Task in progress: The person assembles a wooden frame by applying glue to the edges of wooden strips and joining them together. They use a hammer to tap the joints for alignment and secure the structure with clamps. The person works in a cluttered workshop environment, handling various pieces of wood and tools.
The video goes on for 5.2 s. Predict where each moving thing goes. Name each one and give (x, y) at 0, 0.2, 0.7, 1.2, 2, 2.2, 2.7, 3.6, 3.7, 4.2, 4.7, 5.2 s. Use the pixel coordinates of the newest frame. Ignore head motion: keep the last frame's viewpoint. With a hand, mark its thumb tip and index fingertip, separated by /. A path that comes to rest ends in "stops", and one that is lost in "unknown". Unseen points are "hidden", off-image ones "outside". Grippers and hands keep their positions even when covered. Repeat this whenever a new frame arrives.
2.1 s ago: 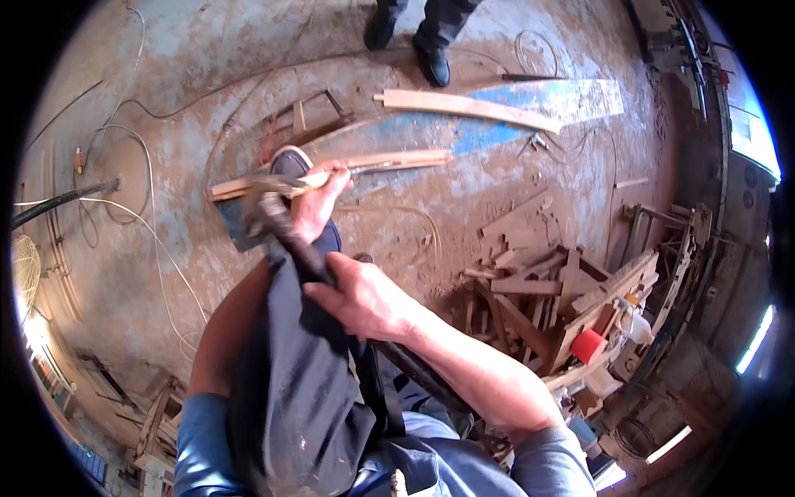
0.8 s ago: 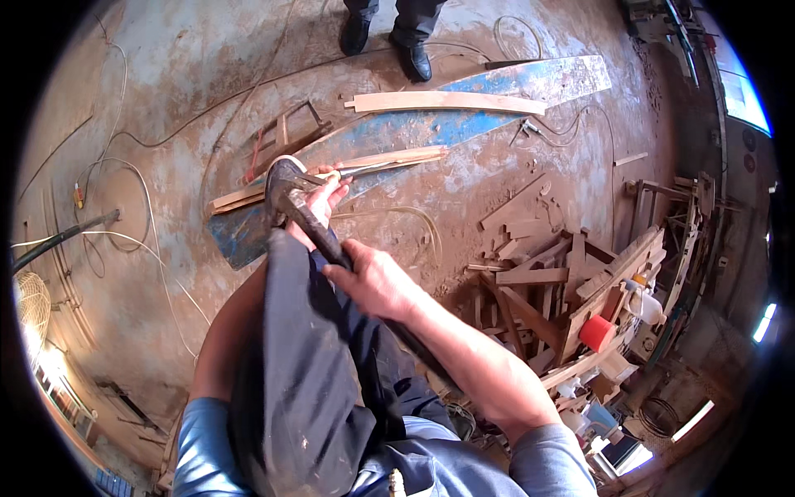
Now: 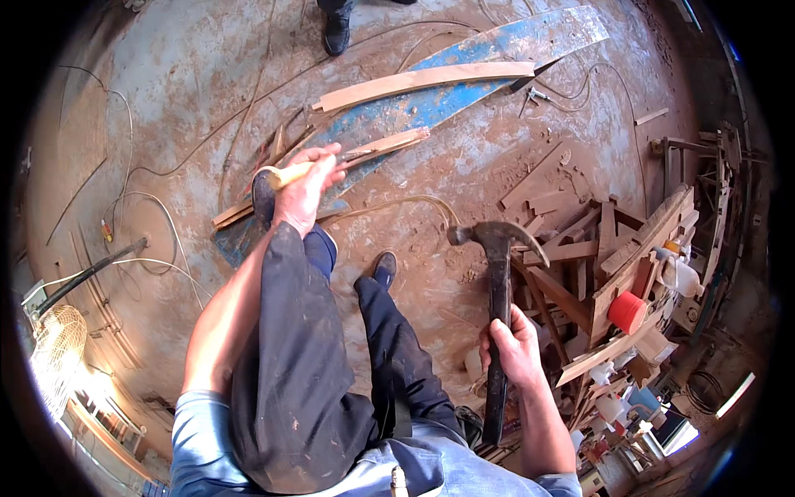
claw hammer with black handle: (499, 304) (497, 319) (476, 325) (479, 330) (479, 310) (474, 319) (480, 320) (541, 208) (528, 201) (522, 255) (481, 331) (489, 337)
chisel with wooden handle: (317, 168) (347, 158) (379, 143) (441, 100) (488, 62) (480, 88) (488, 96) (486, 120) (470, 122) (472, 121) (221, 171) (207, 249)
left hand: (331, 154)/(334, 148) (374, 158)/(376, 149) (380, 148)/(372, 145) (453, 119)/(441, 115) (518, 82)/(507, 77) (510, 103)/(495, 100) (511, 116)/(497, 115) (505, 137)/(490, 133) (486, 138)/(474, 135) (472, 133)/(455, 131) (233, 172)/(232, 167) (226, 237)/(215, 213)
right hand: (490, 320)/(492, 321) (490, 327)/(490, 331) (471, 330)/(472, 334) (473, 333)/(474, 338) (472, 313)/(474, 318) (467, 323)/(468, 328) (479, 318)/(475, 320) (527, 209)/(534, 192) (521, 208)/(526, 191) (515, 254)/(517, 242) (473, 325)/(474, 317) (481, 336)/(484, 341)

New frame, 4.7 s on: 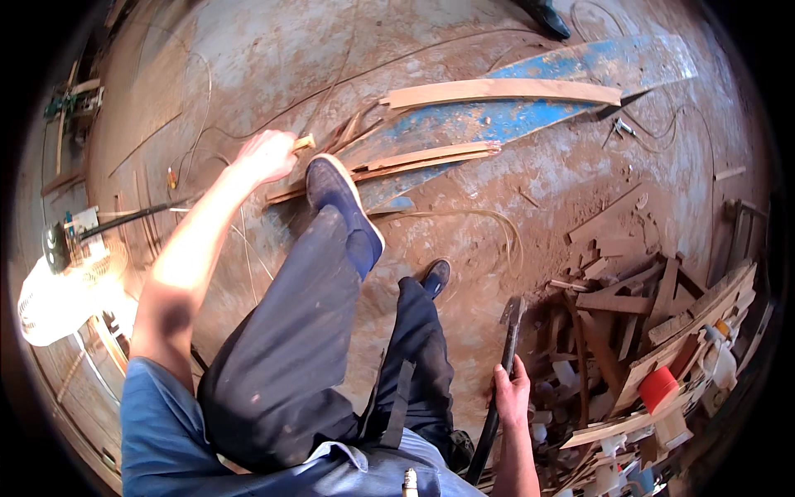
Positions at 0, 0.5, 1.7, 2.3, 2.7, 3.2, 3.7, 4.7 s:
claw hammer with black handle: (504, 373) (511, 381) (500, 486) (497, 471) (495, 458) (490, 435) (518, 410) (537, 377)
chisel with wooden handle: (276, 152) (252, 223) (402, 373) (456, 439) (393, 381) (413, 301) (457, 233) (456, 178)
left hand: (287, 155)/(288, 149) (273, 215)/(267, 190) (415, 380)/(427, 370) (476, 453)/(484, 448) (421, 387)/(427, 383) (440, 314)/(442, 305) (497, 252)/(491, 246) (497, 169)/(495, 168)
right hand: (498, 366)/(503, 356) (503, 378)/(505, 384) (512, 477)/(507, 477) (587, 471)/(576, 474) outside (464, 439)/(470, 435) (501, 406)/(507, 409) (521, 372)/(521, 382)

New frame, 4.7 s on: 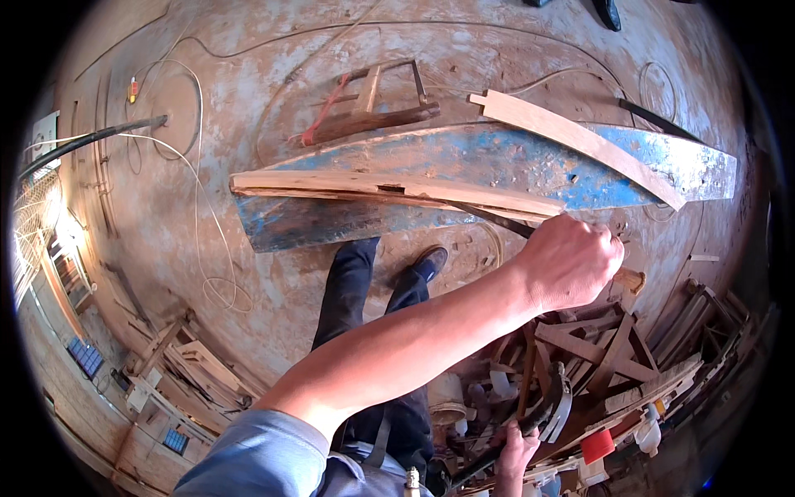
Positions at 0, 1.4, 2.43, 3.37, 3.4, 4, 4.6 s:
claw hammer with black handle: (528, 426) (597, 399) (556, 383) (491, 420) (490, 420) (447, 476) (465, 490)
chisel with wooden handle: (547, 240) (541, 241) (515, 270) (308, 224) (309, 230) (281, 212) (316, 204)
split curved wooden rail with mortise: (395, 191) (395, 191) (390, 218) (403, 214) (403, 218) (405, 171) (417, 134)
left hand: (602, 261)/(595, 254) (574, 270)/(572, 258) (556, 304)/(547, 301) (328, 227)/(336, 206) (327, 237)/(335, 217) (308, 211)/(315, 193) (318, 224)/(341, 172)
right hand: (516, 420)/(511, 427) (596, 390)/(603, 376) (557, 371)/(555, 367) (485, 417)/(485, 413) (484, 419)/(484, 414) (443, 471)/(450, 465) (473, 483)/(470, 481)

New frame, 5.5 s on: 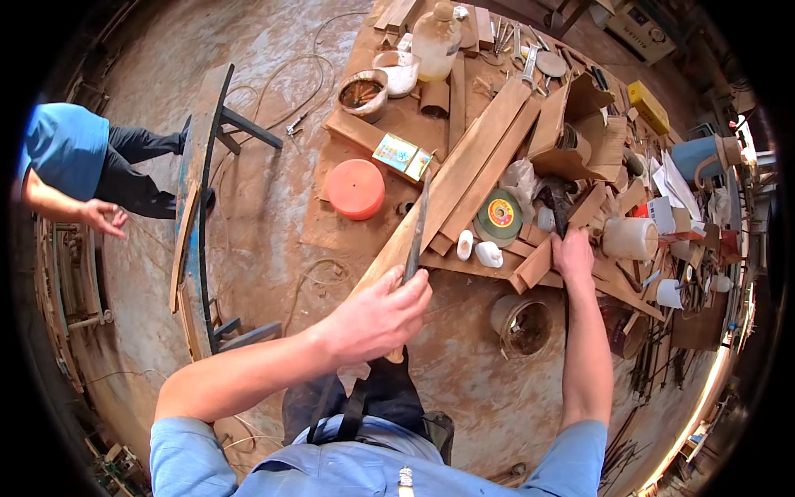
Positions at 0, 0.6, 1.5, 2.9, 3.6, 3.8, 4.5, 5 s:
claw hammer with black handle: (564, 236) (572, 264) (518, 267) stops
chisel with wooden handle: (411, 267) (476, 219) (435, 283) (485, 208) (467, 171) stops
curved grooved wooden rail with tenon: (183, 246) (183, 246) (183, 246) (189, 235) (234, 324) (226, 314) (198, 200) (209, 170)
left hand: (406, 330)/(413, 310) (471, 287)/(474, 263) (394, 338)/(413, 323) (187, 276)/(182, 272) (227, 351)/(230, 352) (221, 339)/(224, 338) (190, 217)/(194, 223) (194, 204)/(196, 208)
right hand: (555, 232)/(568, 232) (557, 226)/(570, 216) (436, 282)/(421, 286) (475, 228)/(496, 219) (370, 362)/(376, 353) (402, 360)/(398, 364) (270, 247)/(267, 259) (239, 117)/(255, 120)

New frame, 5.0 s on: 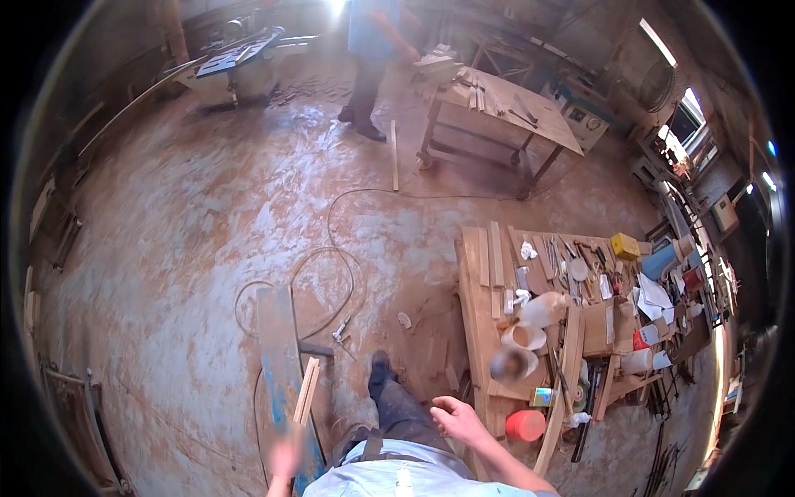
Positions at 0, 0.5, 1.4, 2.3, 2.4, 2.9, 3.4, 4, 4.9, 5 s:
curved grooved wooden rail with tenon: (302, 410) (310, 280) (288, 189) (283, 174) (288, 173) (375, 117) (422, 104) (452, 124) (434, 91) (432, 90)
left hand: (294, 443)/(291, 443) (294, 337)/(290, 335) (274, 232)/(272, 237) (265, 214)/(268, 211) (267, 213)/(271, 209) (349, 139)/(338, 147) (402, 133)/(395, 143) (425, 161)/(415, 171) (419, 130)/(413, 141) (417, 129)/(412, 140)
right hand: (431, 409)/(432, 403) (418, 260)/(422, 263) (402, 167)/(404, 175) (383, 147)/(385, 154) (386, 147)/(390, 156) (438, 209)/(435, 211) (287, 308)/(277, 303) (341, 341)/(331, 336) (385, 296)/(375, 295) (390, 288)/(381, 289)

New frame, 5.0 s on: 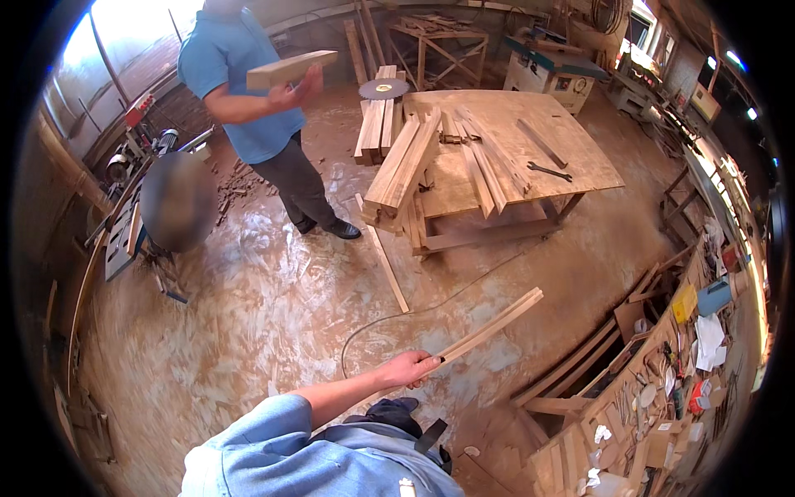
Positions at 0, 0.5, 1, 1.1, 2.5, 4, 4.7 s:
curved grooved wooden rail with tenon: (457, 348) (420, 300) (414, 369) (410, 379) (551, 431) hidden hidden
left hand: (438, 360)/(433, 370) (403, 310)/(402, 324) (404, 379)/(383, 379) (397, 391)/(375, 390) (510, 445)/(501, 434) unknown

